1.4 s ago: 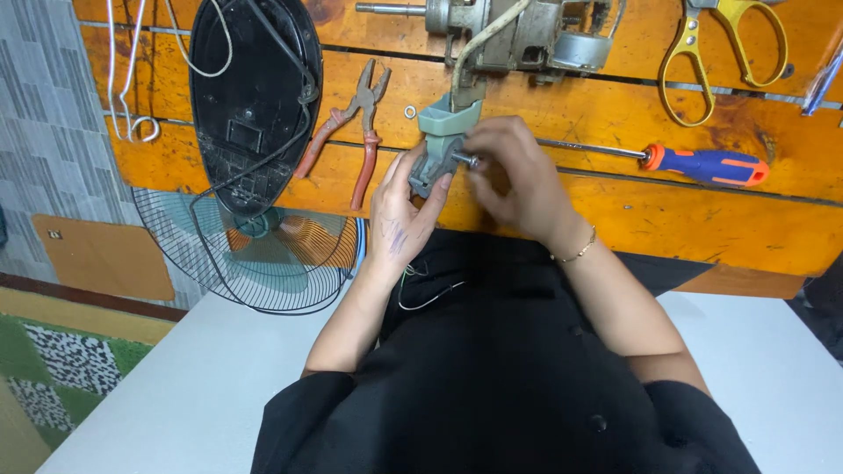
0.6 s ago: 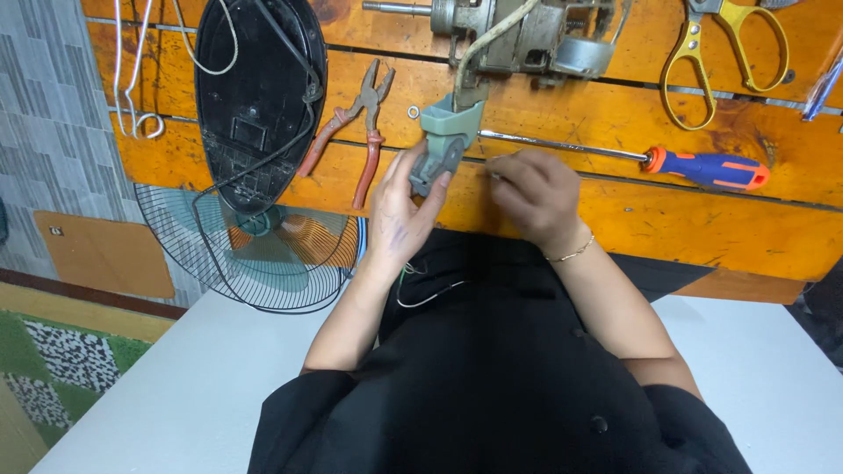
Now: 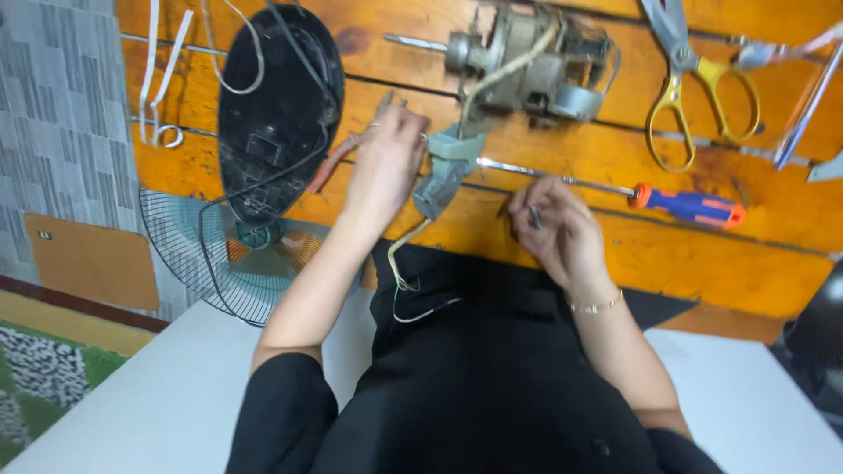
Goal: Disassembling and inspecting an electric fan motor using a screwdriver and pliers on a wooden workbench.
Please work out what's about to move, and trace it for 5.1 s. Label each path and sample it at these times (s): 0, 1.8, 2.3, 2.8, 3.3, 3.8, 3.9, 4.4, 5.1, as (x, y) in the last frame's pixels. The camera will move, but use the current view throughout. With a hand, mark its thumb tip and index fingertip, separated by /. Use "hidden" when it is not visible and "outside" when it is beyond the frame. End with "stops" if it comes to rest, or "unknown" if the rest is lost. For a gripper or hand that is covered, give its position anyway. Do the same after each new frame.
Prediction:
fan motor with green neck, grey bracket and cable: (456, 142) (456, 142) (456, 142) (442, 150) (452, 159) (454, 158) (454, 155) (458, 160) (450, 162)
left hand: (422, 142)/(426, 125) (377, 170)/(383, 162) (373, 181)/(366, 169) (453, 220)/(419, 194) (443, 213)/(423, 221) (447, 215)/(421, 223) (448, 214)/(421, 222) (458, 210)/(430, 221) (433, 209)/(416, 217)

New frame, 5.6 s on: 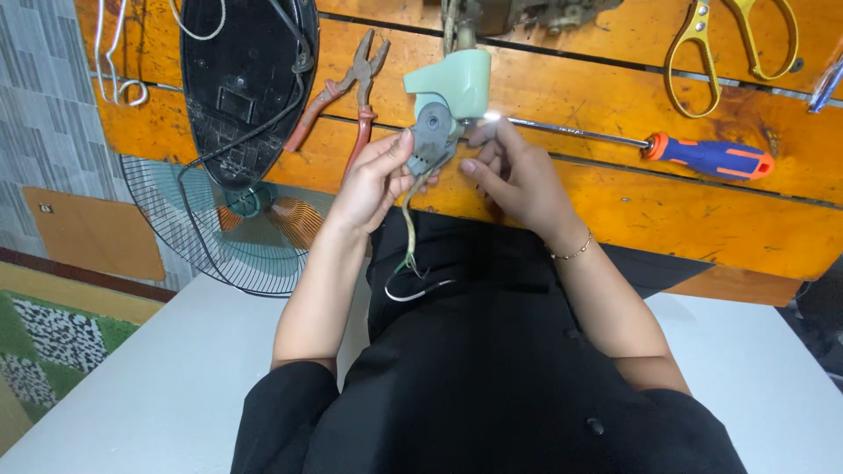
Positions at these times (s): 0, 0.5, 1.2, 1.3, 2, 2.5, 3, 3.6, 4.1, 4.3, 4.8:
fan motor with green neck, grey bracket and cable: (454, 79) (429, 59) (432, 65) (432, 69) (415, 32) (424, 31) (529, 87) (565, 76) (568, 79) (587, 76) (588, 85)
left hand: (414, 130)/(434, 143) (401, 132)/(433, 155) (403, 133)/(436, 155) (403, 133)/(436, 156) (380, 119)/(413, 132) (392, 109)/(430, 118) (519, 162)/(526, 125) (578, 93)/(582, 91) (571, 89)/(575, 54) (583, 102)/(604, 68) (577, 129)/(596, 74)
right hand: (462, 167)/(473, 147) (467, 169)/(470, 155) (422, 233)/(444, 229) (420, 233)/(446, 234) (392, 231)/(430, 235) (439, 159)/(448, 152) (507, 182)/(526, 157) (555, 151)/(540, 162) (521, 185)/(529, 214) (547, 225)/(566, 215) (548, 162)/(627, 114)

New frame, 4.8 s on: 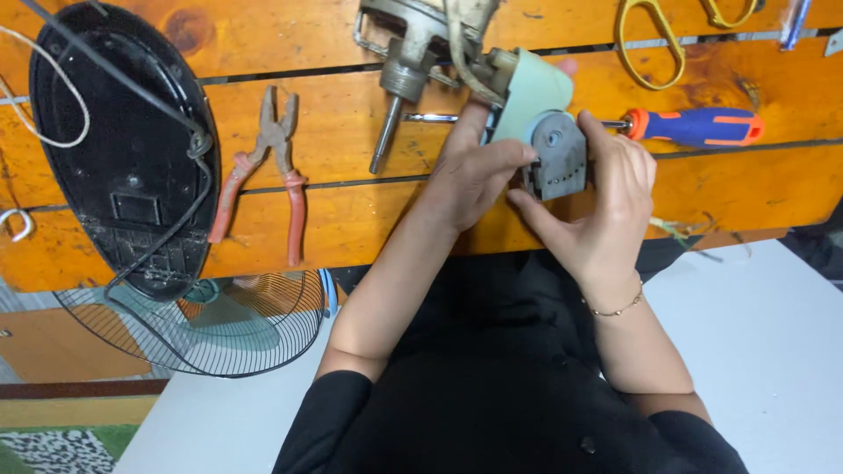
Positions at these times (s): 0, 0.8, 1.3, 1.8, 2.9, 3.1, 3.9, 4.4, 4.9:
fan motor with green neck, grey bracket and cable: (531, 90) (528, 103) (527, 100) (533, 87) (479, 133) (478, 140) (501, 138) (504, 141) (498, 146)
left hand: (533, 149)/(537, 77) (533, 137)/(539, 78) (536, 97)/(522, 62) (538, 72)/(525, 49) (472, 162)/(456, 65) (467, 169)/(462, 98) (504, 138)/(510, 113) (510, 152)/(501, 121) (513, 161)/(500, 125)
right hand: (510, 189)/(586, 117) (520, 204)/(584, 131) (523, 204)/(584, 140) (567, 191)/(619, 120) (526, 234)/(601, 178) (522, 231)/(597, 188) (533, 230)/(581, 151) (552, 234)/(568, 174) (550, 189)/(558, 182)

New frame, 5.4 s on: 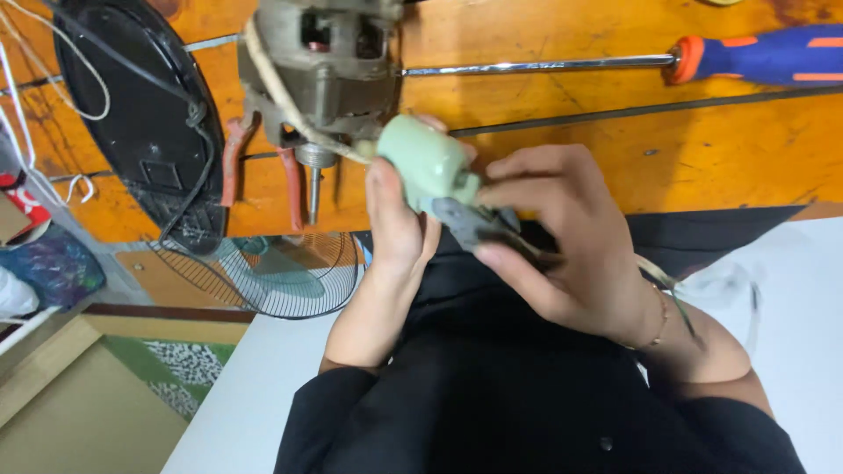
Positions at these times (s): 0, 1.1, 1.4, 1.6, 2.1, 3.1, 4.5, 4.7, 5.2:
fan motor with green neck, grey bracket and cable: (419, 155) (335, 201) (342, 197) (335, 195) (317, 180) (322, 214) (414, 175) (430, 167) (446, 168)
left hand: (375, 167)/(436, 131) (293, 207)/(356, 188) (298, 201)/(368, 185) (293, 197)/(362, 185) (270, 179)/(345, 166) (284, 229)/(346, 213) (385, 176)/(421, 144) (416, 159)/(448, 142) (469, 175)/(430, 182)
right hand: (487, 236)/(496, 200) (432, 327)/(404, 245) (444, 307)/(407, 244) (422, 293)/(400, 262) (394, 268)/(405, 248) (376, 299)/(381, 246) (488, 223)/(458, 253) (502, 205)/(467, 251) (514, 210)/(492, 187)

